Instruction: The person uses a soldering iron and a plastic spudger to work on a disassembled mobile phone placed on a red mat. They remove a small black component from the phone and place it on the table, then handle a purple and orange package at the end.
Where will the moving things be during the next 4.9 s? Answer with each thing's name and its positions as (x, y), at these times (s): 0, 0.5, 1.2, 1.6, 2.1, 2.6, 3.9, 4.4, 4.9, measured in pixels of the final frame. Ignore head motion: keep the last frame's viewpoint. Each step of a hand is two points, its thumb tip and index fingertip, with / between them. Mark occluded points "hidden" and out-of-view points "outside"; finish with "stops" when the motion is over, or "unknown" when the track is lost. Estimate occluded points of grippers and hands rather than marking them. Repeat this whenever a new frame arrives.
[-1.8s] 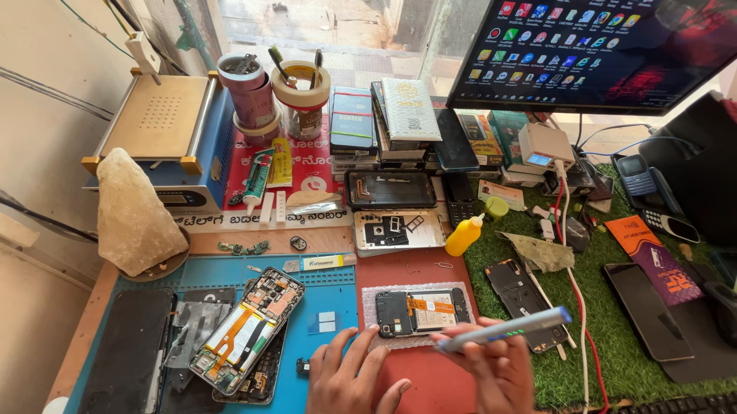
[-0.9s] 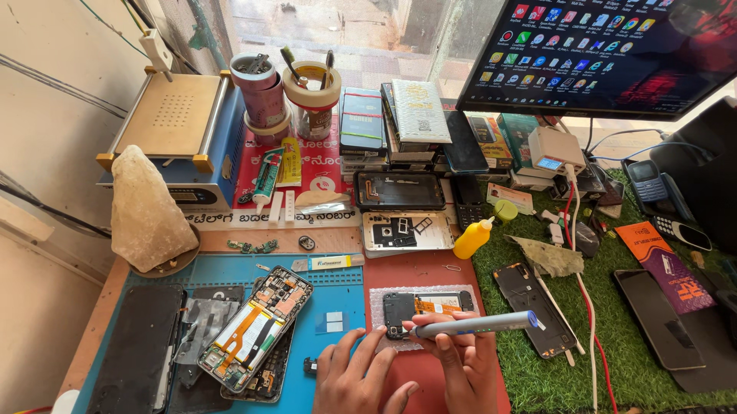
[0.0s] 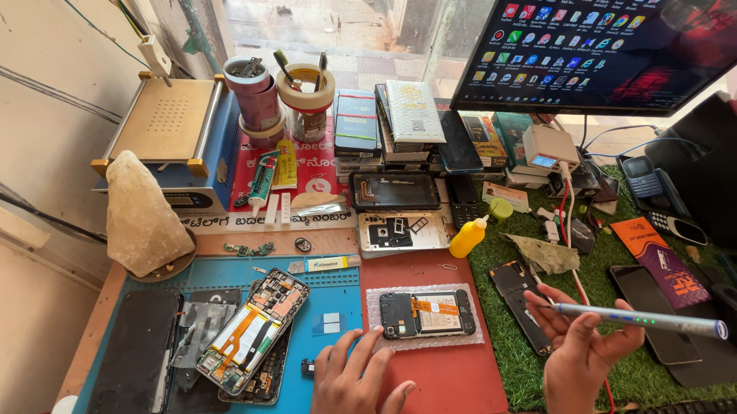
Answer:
silver-blue electric screwdriver: (636, 319) (460, 270) (448, 274) (513, 275) (651, 315) (542, 296) (465, 284) (451, 285) (452, 284)
right hand: (591, 307)/(607, 294) (437, 287)/(440, 262) (424, 293)/(429, 268) (481, 286)/(491, 265) (609, 308)/(632, 294) (513, 301)/(520, 286) (434, 290)/(448, 272) (421, 294)/(437, 273) (422, 293)/(438, 272)

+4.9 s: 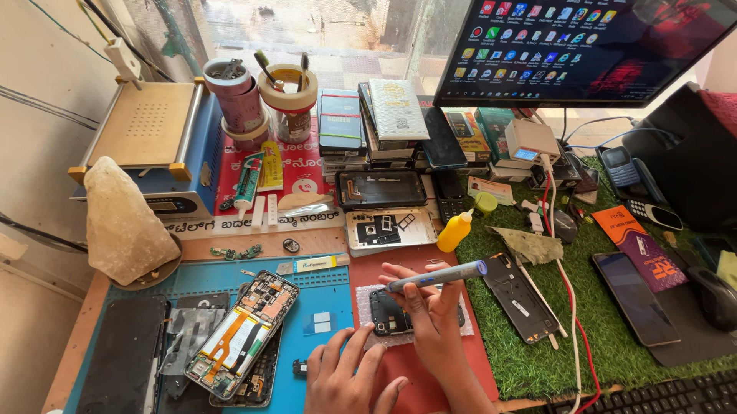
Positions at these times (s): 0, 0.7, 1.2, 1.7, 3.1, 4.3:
silver-blue electric screwdriver: (438, 277) (438, 277) (442, 273) (444, 271) (690, 304) (683, 307)
right hand: (409, 287)/(423, 266) (409, 289)/(424, 265) (416, 285)/(433, 252) (417, 284)/(436, 249) (678, 326)/(693, 355) (621, 330)/(674, 321)

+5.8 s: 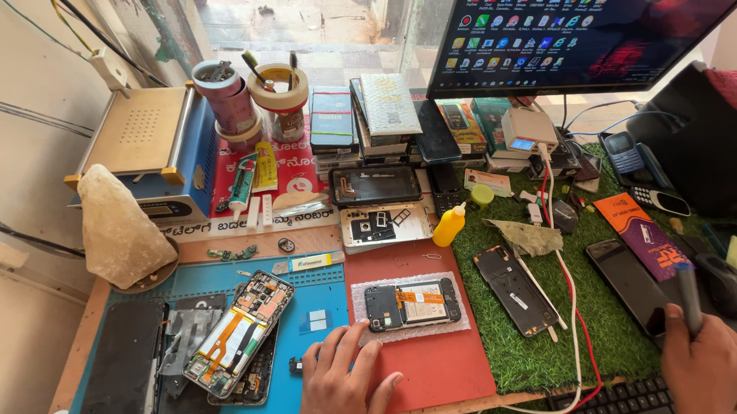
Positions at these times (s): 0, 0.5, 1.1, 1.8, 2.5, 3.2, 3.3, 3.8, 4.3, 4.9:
silver-blue electric screwdriver: (689, 299) (683, 299) (696, 300) (671, 333) (485, 337) stops
left hand: (394, 377)/(373, 345) (395, 379)/(373, 347) (396, 379)/(373, 346) (393, 378)/(372, 347) (401, 340)/(390, 284) (398, 347)/(379, 287) (398, 347)/(377, 286) (370, 337)/(364, 296) (371, 334)/(369, 291) (368, 331)/(385, 297)
right hand: (677, 314)/(683, 338) (639, 316)/(680, 347) (633, 319)/(688, 331) (695, 334)/(645, 333) (451, 317)/(449, 295) stops

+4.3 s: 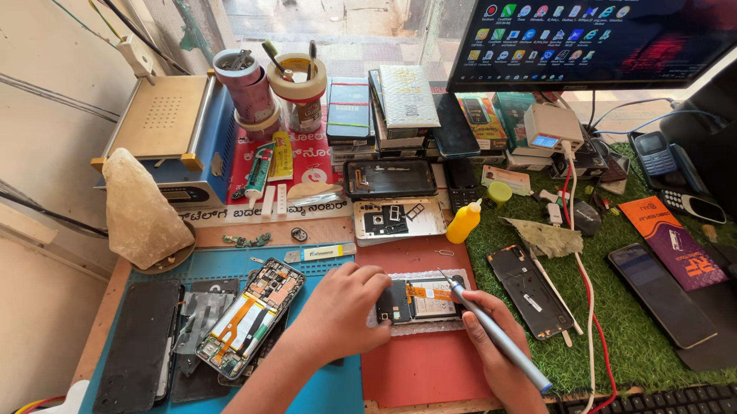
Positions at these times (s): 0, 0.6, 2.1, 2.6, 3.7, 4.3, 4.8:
silver-blue electric screwdriver: (497, 334) (499, 334) (500, 332) (501, 332) (518, 333) (519, 330) (523, 337)
small black motherboard cover: (393, 302) hidden (400, 293) (397, 294) (386, 250) (349, 234) (406, 261)
left hand: (384, 326)/(383, 283) (381, 322)/(399, 289) (399, 317)/(402, 305) (390, 303)/(396, 282) (376, 248)/(379, 229) (338, 231)/(339, 215) (395, 253)/(397, 245)
right hand: (466, 316)/(465, 294) (467, 315)/(465, 293) (468, 313)/(466, 291) (468, 313)/(466, 292) (491, 309)/(483, 289) (496, 304)/(484, 289) (501, 308)/(491, 297)

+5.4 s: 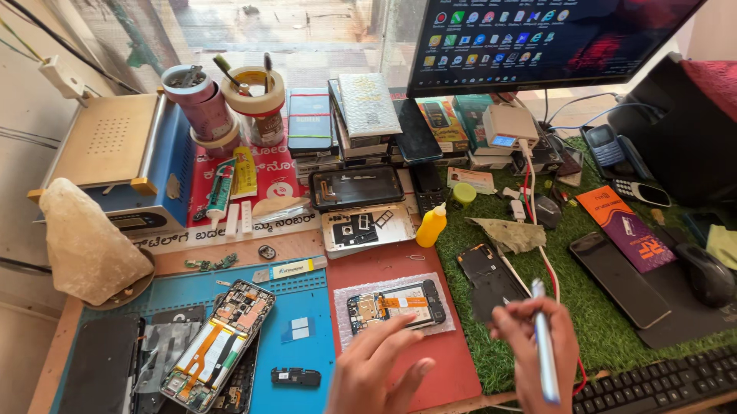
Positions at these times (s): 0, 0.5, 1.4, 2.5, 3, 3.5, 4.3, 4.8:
silver-blue electric screwdriver: (544, 342) (525, 301) (469, 327) (470, 323) (484, 320) (495, 321) stops
opened phone with orange flex cable: (396, 307) (396, 307) (397, 308) (403, 311) (408, 313) (411, 304) (409, 303) (409, 310)
left hand: (427, 360)/(414, 339) (384, 367)/(373, 343) (398, 367)/(382, 324) (417, 337)/(397, 283) (414, 343)/(401, 304) (419, 334)/(408, 296) (421, 333)/(406, 282) (420, 333)/(433, 310)
right hand: (506, 316)/(520, 311) (495, 280)/(508, 272) (440, 322)/(448, 300) (440, 327)/(448, 299) (453, 311)/(459, 291) (462, 314)/(468, 295) (463, 318)/(469, 293) (455, 309)/(469, 286)

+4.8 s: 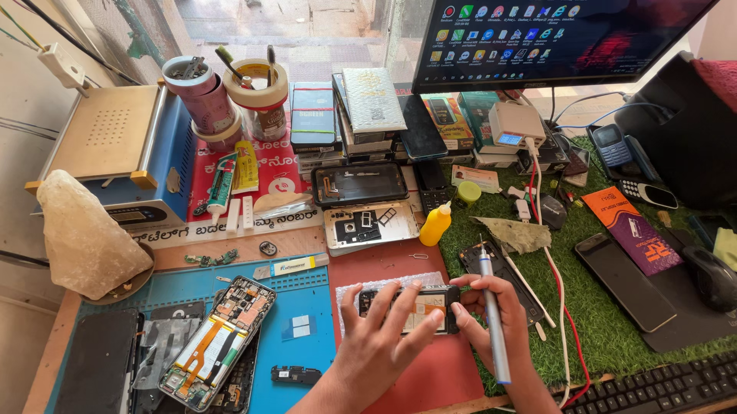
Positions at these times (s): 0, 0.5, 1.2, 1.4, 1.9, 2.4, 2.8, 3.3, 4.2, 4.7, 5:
silver-blue electric screwdriver: (494, 319) (485, 318) (473, 313) (468, 314) (465, 317) (476, 313) (465, 315) (465, 315) (501, 329) (509, 328) (514, 329)
left hand: (423, 334)/(436, 311) (430, 337)/(449, 319) (427, 333)/(447, 322) (424, 330)/(445, 319) (424, 331)/(438, 312) (420, 333)/(434, 312) (417, 334)/(432, 311) (413, 329)/(424, 304) (425, 335)/(414, 286) (422, 341)/(420, 293) (418, 330)/(430, 306)
right hand: (457, 309)/(472, 286) (451, 306)/(467, 283) (445, 303)/(459, 284) (441, 303)/(457, 284) (446, 305)/(458, 288) (443, 308)/(461, 283) (438, 310)/(454, 285) (444, 306)/(458, 285) (460, 331)/(481, 300) (464, 327)/(487, 297) (477, 312)/(493, 298)

